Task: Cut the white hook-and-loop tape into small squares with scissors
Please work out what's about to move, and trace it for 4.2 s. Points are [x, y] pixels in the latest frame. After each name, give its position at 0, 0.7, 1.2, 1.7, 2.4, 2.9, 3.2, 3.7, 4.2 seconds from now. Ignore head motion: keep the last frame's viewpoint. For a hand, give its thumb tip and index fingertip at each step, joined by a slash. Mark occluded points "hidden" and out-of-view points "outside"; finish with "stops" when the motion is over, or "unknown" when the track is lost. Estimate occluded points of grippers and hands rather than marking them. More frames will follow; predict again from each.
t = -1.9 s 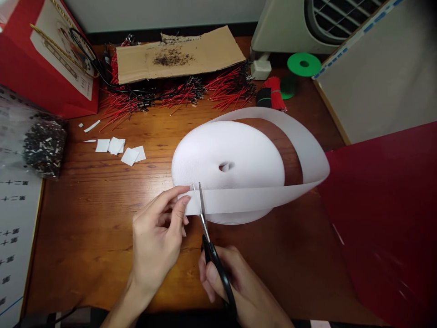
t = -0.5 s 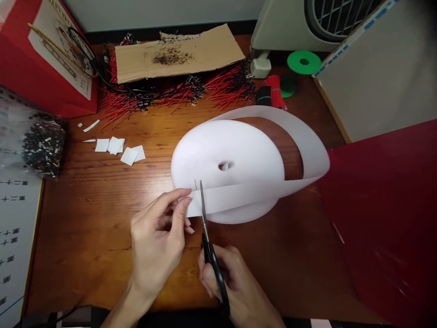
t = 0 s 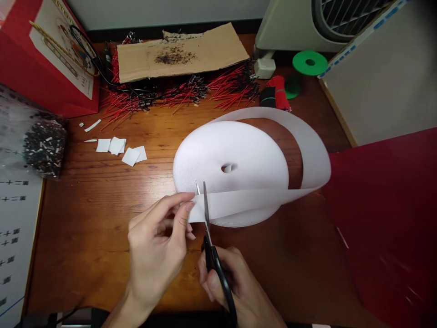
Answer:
black-handled scissors: [209, 241] [208, 235] [208, 233] [208, 230] [208, 231] [206, 229] [205, 225] [204, 216] [198, 235]
white tape square template: [197, 209] [195, 209] [195, 211] [197, 213] [197, 215] [195, 214] [193, 210] [143, 182] [129, 167]
small white tape square: hidden hidden hidden hidden hidden hidden hidden [144, 183] [130, 169]
left hand: [189, 202]/[195, 198] [189, 203]/[194, 199] [192, 203]/[196, 200] [192, 205]/[197, 202] [191, 208]/[197, 203] [190, 206]/[197, 202] [189, 201]/[195, 198] [143, 175]/[138, 172] [123, 164]/[126, 166]
right hand: [200, 267]/[202, 281] [198, 264]/[203, 277] [200, 263]/[200, 277] [200, 257]/[198, 277] [212, 279]/[200, 269] [212, 283]/[201, 280] [192, 258]/[201, 276] [205, 248]/[204, 261] [189, 281]/[207, 279]

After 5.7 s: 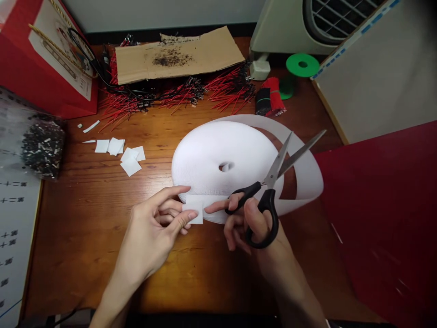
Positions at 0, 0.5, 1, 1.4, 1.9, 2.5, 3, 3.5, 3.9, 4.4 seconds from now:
black-handled scissors: [270, 182] [260, 178] [260, 179] [265, 181] [270, 181] [270, 182] [266, 228] [216, 246] [210, 235] [211, 236]
white tape square template: [193, 213] [193, 211] [195, 206] [198, 205] [199, 203] [195, 203] [194, 202] [188, 192] [193, 196] [194, 197]
left hand: [198, 209]/[190, 192] [202, 202]/[192, 194] [197, 192]/[192, 196] [194, 193]/[192, 198] [194, 190]/[193, 192] [197, 199]/[193, 189] [196, 197]/[190, 189] [190, 188]/[180, 176] [195, 191]/[153, 165] [195, 191]/[153, 168]
right hand: [241, 193]/[230, 213] [236, 190]/[220, 214] [237, 194]/[226, 214] [243, 193]/[229, 214] [239, 197]/[227, 213] [241, 195]/[229, 214] [259, 274]/[240, 280] [206, 270]/[202, 285] [199, 260]/[201, 277] [199, 264]/[203, 281]

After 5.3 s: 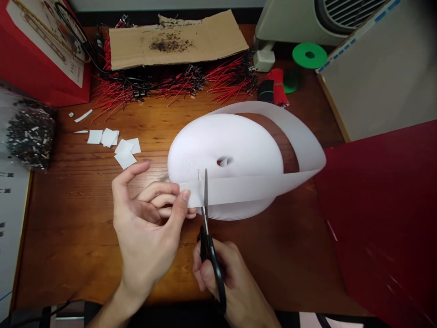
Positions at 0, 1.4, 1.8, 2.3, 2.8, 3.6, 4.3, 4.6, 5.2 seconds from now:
black-handled scissors: [206, 231] [203, 227] [203, 224] [203, 224] [201, 223] [200, 222] [198, 221] [195, 218] [197, 216]
white tape square template: [190, 194] [187, 200] [185, 201] [187, 200] [186, 200] [186, 202] [187, 205] [184, 203] [183, 207]
left hand: [193, 187]/[149, 165] [186, 195]/[144, 190] [184, 196]/[141, 194] [188, 194]/[164, 178] [193, 196]/[187, 191] [197, 194]/[192, 195] [198, 199]/[190, 198] [196, 199]/[187, 196] [195, 204]/[187, 200]
right hand: [197, 258]/[196, 273] [193, 258]/[204, 278] [192, 256]/[204, 278] [188, 255]/[204, 271] [186, 253]/[197, 264] [190, 250]/[194, 264] [183, 248]/[189, 261] [179, 243]/[192, 262] [184, 256]/[193, 255]

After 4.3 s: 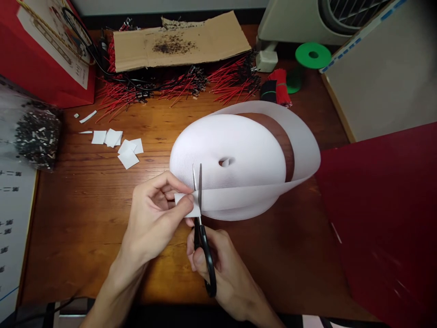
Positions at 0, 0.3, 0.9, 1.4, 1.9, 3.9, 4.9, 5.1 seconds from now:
black-handled scissors: [199, 220] [197, 218] [198, 216] [198, 210] [194, 213] [279, 226] [227, 134] [231, 118]
white hook-and-loop tape roll with loose end: [235, 169] [235, 168] [235, 169] [235, 168] [235, 168] [236, 168] [237, 161] [238, 158]
white tape square template: [188, 204] [186, 203] [184, 207] [162, 194] [136, 165] [213, 201] [183, 163] [195, 151]
small white tape square: hidden hidden hidden [164, 195] [140, 166] [136, 151] stops
left hand: [199, 199]/[191, 197] [197, 199]/[189, 196] [196, 204]/[188, 199] [168, 184]/[161, 183] [140, 160]/[144, 160] [226, 195]/[221, 197] [192, 159]/[182, 149] [206, 147]/[193, 142]
right hand: [184, 247]/[190, 261] [180, 242]/[193, 261] [185, 254]/[194, 255] [185, 236]/[195, 251] [194, 242]/[198, 255] [342, 299]/[271, 301] [193, 166]/[213, 163] [197, 148]/[217, 148]

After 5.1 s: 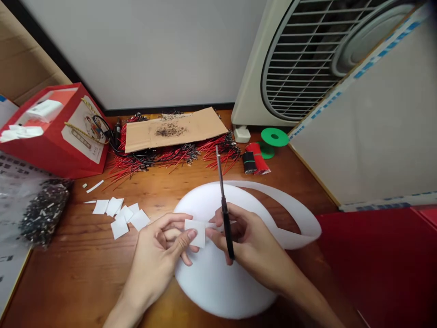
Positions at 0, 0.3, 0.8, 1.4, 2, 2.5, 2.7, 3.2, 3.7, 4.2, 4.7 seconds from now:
black-handled scissors: [224, 202] [221, 182] [212, 182] [212, 190] [276, 189] [222, 257] [208, 251] [195, 237] [196, 240] stops
white hook-and-loop tape roll with loose end: [236, 244] [233, 239] [231, 242] [234, 244] [233, 241] [227, 244] [225, 246] stops
white tape square template: [195, 233] [197, 208] [199, 209] [202, 216] [187, 203] [174, 200] [157, 192] [175, 203] stops
left hand: [204, 233]/[192, 220] [204, 205]/[196, 199] [208, 203]/[200, 205] [215, 215]/[207, 212] [200, 205]/[194, 203] [188, 195]/[180, 202] [174, 188]/[169, 189] [198, 208]/[185, 200] [192, 208]/[184, 204] [199, 211]/[186, 209] [198, 211]/[180, 193]
right hand: [197, 235]/[215, 230] [196, 209]/[213, 202] [197, 208]/[211, 201] [198, 218]/[214, 205] [237, 214]/[233, 221] [220, 278]/[223, 305] [203, 278]/[213, 302] [183, 260]/[197, 283] [185, 265]/[202, 288] [185, 264]/[200, 290] [182, 265]/[197, 290]

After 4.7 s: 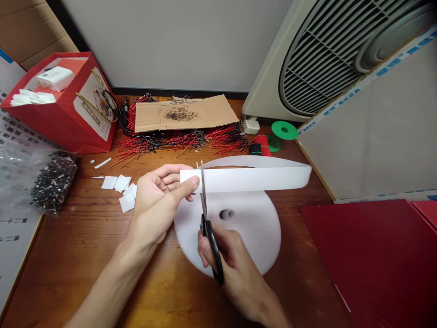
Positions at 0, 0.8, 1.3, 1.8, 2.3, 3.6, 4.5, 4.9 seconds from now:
white tape square template: [190, 181] [193, 185] [195, 187] [198, 189] [199, 192] [195, 198] [195, 201] [196, 203]
left hand: [212, 186]/[194, 171] [213, 190]/[198, 175] [218, 195]/[202, 179] [219, 199]/[205, 181] [219, 197]/[204, 182] [212, 203]/[199, 186] [215, 206]/[199, 195] [213, 206]/[199, 197]
right hand: [193, 233]/[203, 256] [194, 232]/[203, 257] [195, 230]/[206, 256] [198, 230]/[210, 256] [200, 225]/[212, 255] [196, 230]/[209, 254] [198, 228]/[211, 257] [197, 230]/[206, 255]

